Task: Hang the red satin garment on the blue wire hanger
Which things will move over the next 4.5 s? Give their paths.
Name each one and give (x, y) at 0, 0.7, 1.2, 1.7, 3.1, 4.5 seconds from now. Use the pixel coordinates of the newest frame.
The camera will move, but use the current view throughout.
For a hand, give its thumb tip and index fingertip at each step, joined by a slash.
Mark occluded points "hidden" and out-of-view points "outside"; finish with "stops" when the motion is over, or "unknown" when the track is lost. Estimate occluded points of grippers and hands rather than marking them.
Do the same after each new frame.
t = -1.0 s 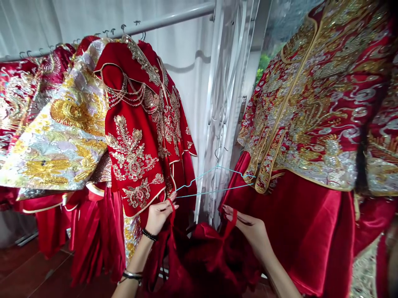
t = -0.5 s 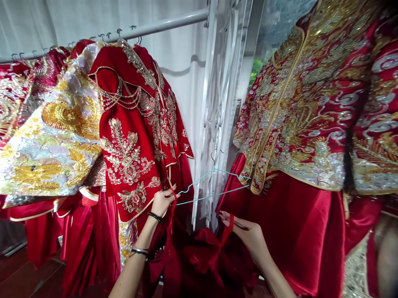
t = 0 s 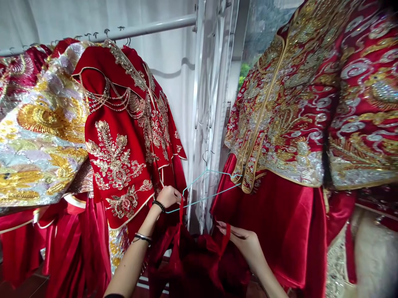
red satin garment: (196, 265) (196, 268) (203, 272) (208, 270) (205, 266) (207, 263)
left hand: (184, 199)/(182, 200) (226, 189)/(233, 172) (227, 202)/(227, 176) (239, 212)/(228, 184) (210, 208)/(225, 190) (220, 209)/(231, 189)
right hand: (222, 232)/(220, 223) (217, 234)/(216, 223) (235, 236)/(233, 224) (239, 243)/(237, 231) (260, 231)/(261, 222) (234, 198)/(234, 201)

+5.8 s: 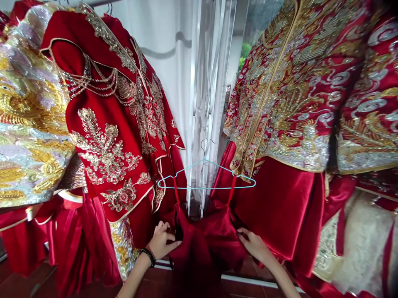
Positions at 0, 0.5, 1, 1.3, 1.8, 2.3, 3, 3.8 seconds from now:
red satin garment: (202, 248) (205, 248) (203, 246) (200, 242) (200, 233) (201, 232) (202, 236) (205, 239)
right hand: (240, 234)/(236, 235) (258, 242)/(242, 231) (244, 204)/(242, 198) (242, 199)/(246, 197) (243, 202)/(246, 197) (241, 205)/(242, 200) (241, 208)/(242, 204) (234, 205)/(241, 201)

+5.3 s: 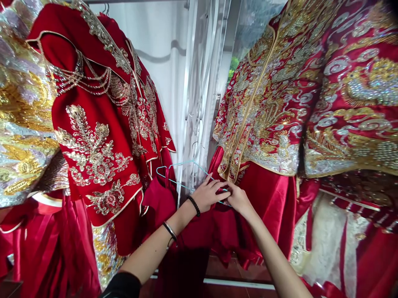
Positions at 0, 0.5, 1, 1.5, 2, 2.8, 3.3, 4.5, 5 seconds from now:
red satin garment: (190, 242) (189, 239) (184, 240) (186, 233) (193, 234) (187, 242) (183, 239) (185, 240) (186, 235)
blue wire hanger: (193, 178) (195, 178) (196, 180) (200, 177) (202, 171) (196, 176) (191, 175) stops
left hand: (217, 197)/(230, 194) (148, 198)/(159, 193) (144, 212)/(142, 210) (172, 191)/(173, 188) (190, 195)/(190, 191) (184, 178)/(179, 173) (168, 173)/(173, 169) (172, 173)/(175, 167) (164, 181)/(162, 171)
right hand: (227, 196)/(219, 188) (208, 178)/(203, 174) (162, 183)/(163, 186) (175, 185)/(168, 189) (191, 182)/(186, 190) (209, 184)/(202, 179) (219, 189)/(224, 183) (210, 184)/(208, 175) (207, 179)/(216, 170)

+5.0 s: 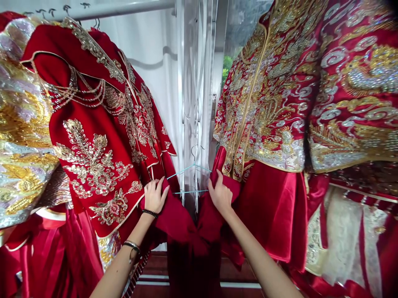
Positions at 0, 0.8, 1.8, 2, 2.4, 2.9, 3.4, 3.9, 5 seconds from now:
red satin garment: (194, 242) (196, 246) (199, 229) (199, 228) (199, 229) (202, 231) (202, 236) (202, 238) (203, 241)
left hand: (167, 187)/(164, 177) (176, 181)/(172, 176) (175, 181)/(174, 180) (175, 182)/(174, 181) (174, 183)/(173, 182) (173, 182)/(172, 180) (173, 182)/(171, 180) (173, 183)/(172, 181) (172, 186)/(172, 180)
right hand: (211, 182)/(220, 171) (210, 175)/(212, 176) (217, 176)/(217, 177) (217, 176)/(217, 178) (216, 176)/(216, 178) stops

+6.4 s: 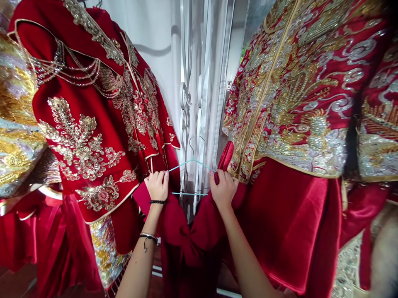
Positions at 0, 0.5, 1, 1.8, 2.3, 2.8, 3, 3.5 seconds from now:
red satin garment: (192, 242) (191, 240) (193, 239) (192, 242) (192, 249) (191, 249) (193, 245) (192, 250)
left hand: (167, 173)/(167, 176) (169, 173)/(167, 175) (169, 173)/(167, 174) (165, 180)/(166, 173) (152, 188)/(165, 174) (158, 188)/(160, 178) (158, 187)/(158, 175) (151, 187)/(156, 177)
right hand: (212, 173)/(214, 173) (211, 172)/(215, 173) (213, 173)/(216, 173) (215, 181)/(215, 170) (227, 185)/(215, 169) (212, 184)/(215, 170) (220, 184)/(221, 168) (235, 186)/(223, 176)

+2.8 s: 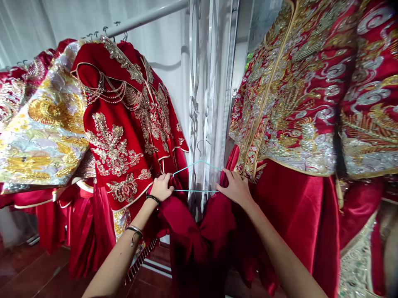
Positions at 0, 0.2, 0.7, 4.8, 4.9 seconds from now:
red satin garment: (199, 238) (201, 235) (200, 240) hidden outside
right hand: (218, 183)/(222, 170) (227, 183)/(227, 169) (240, 186)/(230, 176) unknown

